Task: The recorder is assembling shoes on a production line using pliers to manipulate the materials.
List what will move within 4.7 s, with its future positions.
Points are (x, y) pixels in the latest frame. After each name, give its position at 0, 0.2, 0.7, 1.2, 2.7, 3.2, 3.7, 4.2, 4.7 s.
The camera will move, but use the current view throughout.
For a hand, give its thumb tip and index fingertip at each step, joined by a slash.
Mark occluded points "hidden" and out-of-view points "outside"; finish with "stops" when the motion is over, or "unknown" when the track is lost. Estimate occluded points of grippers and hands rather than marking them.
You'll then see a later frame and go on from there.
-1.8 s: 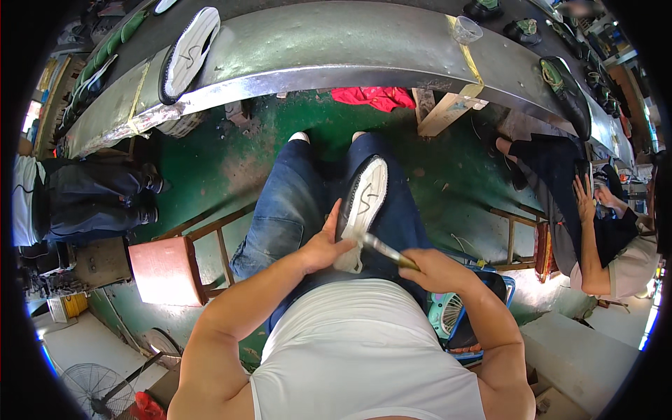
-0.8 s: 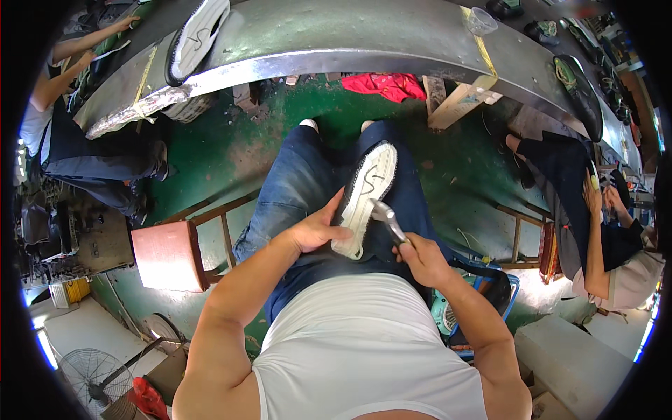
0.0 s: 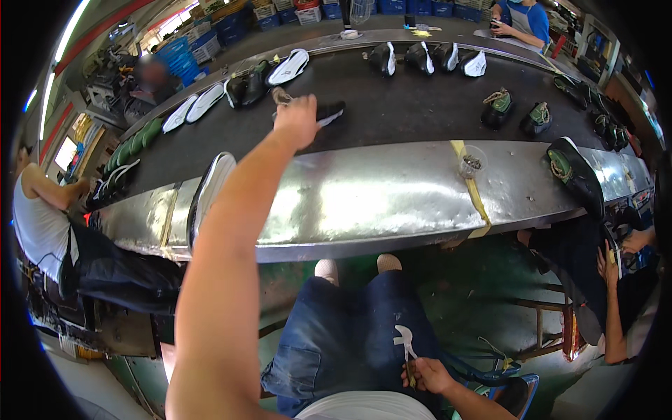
metal lasting pliers: (407, 352) (407, 350) (405, 350) (405, 348) (368, 351) (373, 358) (403, 402) (358, 355) (394, 330)
black shoe on green last: (313, 113) (309, 114) (305, 125) (322, 125) stops
black shoe on green last: (212, 194) (212, 194) (212, 194) (208, 210) (340, 362) (343, 363) (346, 374) (360, 393) (368, 346)
left hand: (313, 125)/(305, 106) (294, 135)/(297, 121) (292, 145)/(263, 132) (229, 166)/(218, 156) (332, 338)/(329, 317) (335, 343)/(332, 321) (340, 390)/(329, 350) (358, 414)/(337, 388) (342, 358)/(349, 341)
right hand: (417, 358)/(403, 368) (417, 356)/(402, 367) (416, 356)/(402, 368) (416, 354)/(402, 365) (373, 373)/(372, 370) (392, 378)/(395, 360) (406, 408)/(391, 391) (352, 380)/(350, 366) (371, 355)/(388, 339)

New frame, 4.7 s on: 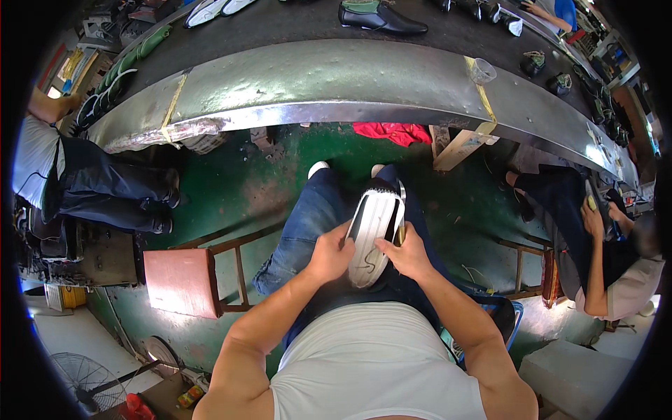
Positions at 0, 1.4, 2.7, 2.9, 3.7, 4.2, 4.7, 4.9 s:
metal lasting pliers: (402, 215) (395, 252) (399, 227) (397, 240) (412, 245) (395, 238) (397, 243) (405, 246)
black shoe on green last: (374, 233) (388, 235) (385, 232) (385, 230) (383, 238) (373, 242) (379, 237) (381, 240)
left hand: (349, 242)/(357, 224) (369, 244)/(369, 226) (369, 247)/(358, 225) (373, 270)/(363, 227) (369, 207)/(380, 210) (361, 221)/(362, 218) (381, 216)/(372, 210) (388, 219)/(379, 212)
right hand: (379, 238)/(394, 227) (416, 276)/(417, 262) (404, 248)/(409, 246) (406, 257)/(408, 257) (423, 270)/(421, 254) (402, 257)/(408, 255) (395, 263)/(393, 267) (409, 262)/(400, 267)

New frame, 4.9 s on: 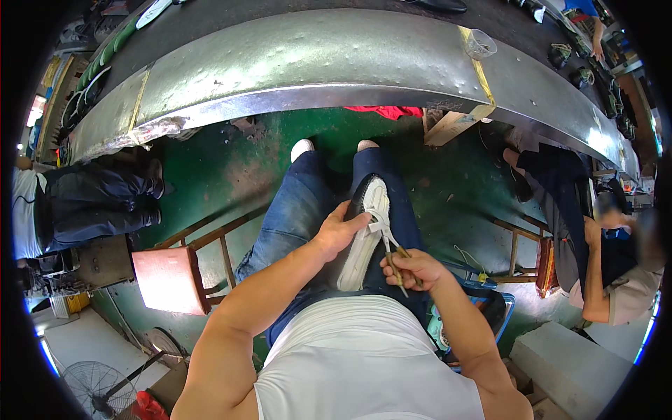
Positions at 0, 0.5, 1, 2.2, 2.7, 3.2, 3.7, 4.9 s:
metal lasting pliers: (387, 241) (388, 203) (392, 201) (378, 282) (385, 245) (376, 262) (375, 253) (375, 253)
black shoe on green last: (362, 233) (363, 232) (358, 232) (365, 231) (369, 227) (341, 135) (333, 130) outside
left hand: (368, 212)/(361, 201) (374, 219)/(356, 203) (371, 219)/(359, 206) (365, 244)/(343, 206) (357, 257)/(336, 215) (302, 155)/(345, 151) (294, 131)/(346, 129) outside
right hand: (392, 258)/(383, 262) (396, 221)/(405, 229) (400, 217)/(396, 234) (405, 294)/(403, 283) (393, 266)/(396, 269) (391, 285)/(401, 266) (358, 221)/(359, 189) (398, 195)/(402, 174)

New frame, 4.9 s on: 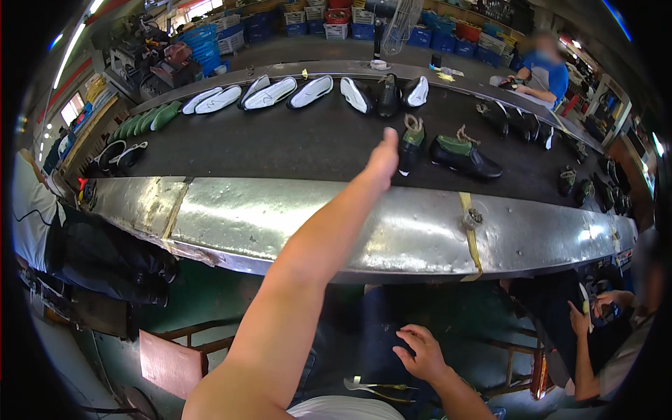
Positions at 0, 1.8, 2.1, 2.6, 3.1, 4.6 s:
metal lasting pliers: (376, 388) (376, 388) (376, 388) (363, 377) (380, 383) (387, 358)
black shoe on green last: (271, 94) (279, 99) (274, 144) (275, 215) (272, 220) (341, 377)
black shoe on green last: (254, 90) (258, 95) (251, 133) (237, 179) (234, 184) (234, 184)
left hand: (388, 131)/(389, 144) (261, 109)/(252, 117) (245, 154)/(236, 158) (241, 239)/(235, 201) (300, 192)/(290, 173) (339, 349)/(339, 327)
right hand: (394, 350)/(398, 335) (422, 276)/(428, 252) (418, 270)/(425, 249) (383, 389)/(389, 376) (394, 409)/(391, 391) (389, 388)/(387, 371)

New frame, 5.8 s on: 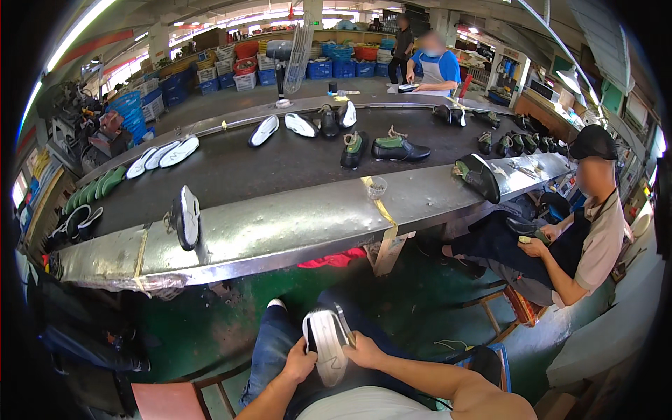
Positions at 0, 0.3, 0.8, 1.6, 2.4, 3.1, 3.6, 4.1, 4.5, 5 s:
metal lasting pliers: (344, 327) (357, 333) (356, 353) (353, 331) (352, 342) (364, 341) (348, 339) (348, 336) (360, 329) (341, 322)
black shoe on green last: (327, 344) (334, 343) (340, 342) (336, 335) (335, 338) (328, 344) (334, 343) stops
left hand: (314, 352)/(316, 339) (321, 360)/(326, 342) (342, 368)/(316, 343) (331, 345)/(325, 326) (336, 372)/(316, 342) (324, 343)/(318, 331) (314, 342)/(316, 337) (330, 340)/(319, 327) (331, 341)/(333, 324) (331, 342)/(311, 324)
right hand: (341, 347)/(348, 340) (355, 354)/(362, 340) (377, 361)/(370, 346) (373, 342)/(373, 336) (364, 352)/(371, 354) (380, 354)/(374, 346) (368, 350)/(370, 344) (362, 347)/(360, 336) (366, 337)/(365, 346) (351, 328)/(360, 338)

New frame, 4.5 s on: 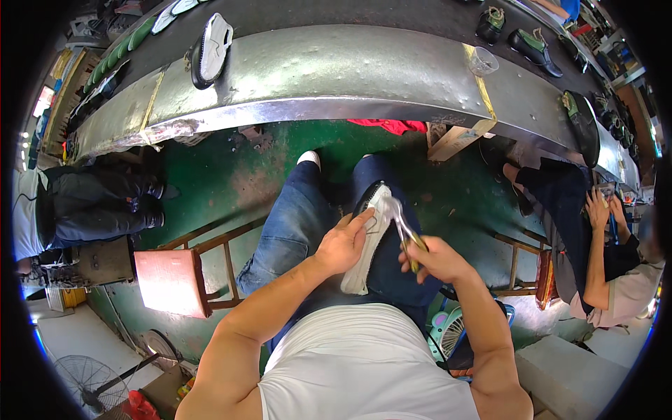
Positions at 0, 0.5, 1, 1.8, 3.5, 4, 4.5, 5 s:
metal lasting pliers: (404, 231) (385, 212) (395, 263) (391, 252) (391, 280) stops
black shoe on green last: (366, 237) (366, 237) (363, 236) (370, 234) (354, 127) (361, 110) (335, 58) outside
left hand: (363, 231)/(372, 209) (362, 231)/(346, 200) (365, 234)/(357, 211) (363, 263)/(347, 230) (317, 131)/(370, 130) (370, 106)/(394, 99) (356, 113)/(309, 79) (346, 17)/(316, 8)
right hand: (407, 243)/(401, 251) (394, 224)/(398, 239) (410, 287)/(411, 281) (404, 274)/(403, 275) (357, 206)/(384, 152) (362, 172)/(412, 92) (364, 105)/(383, 67) (415, 99)/(429, 79)

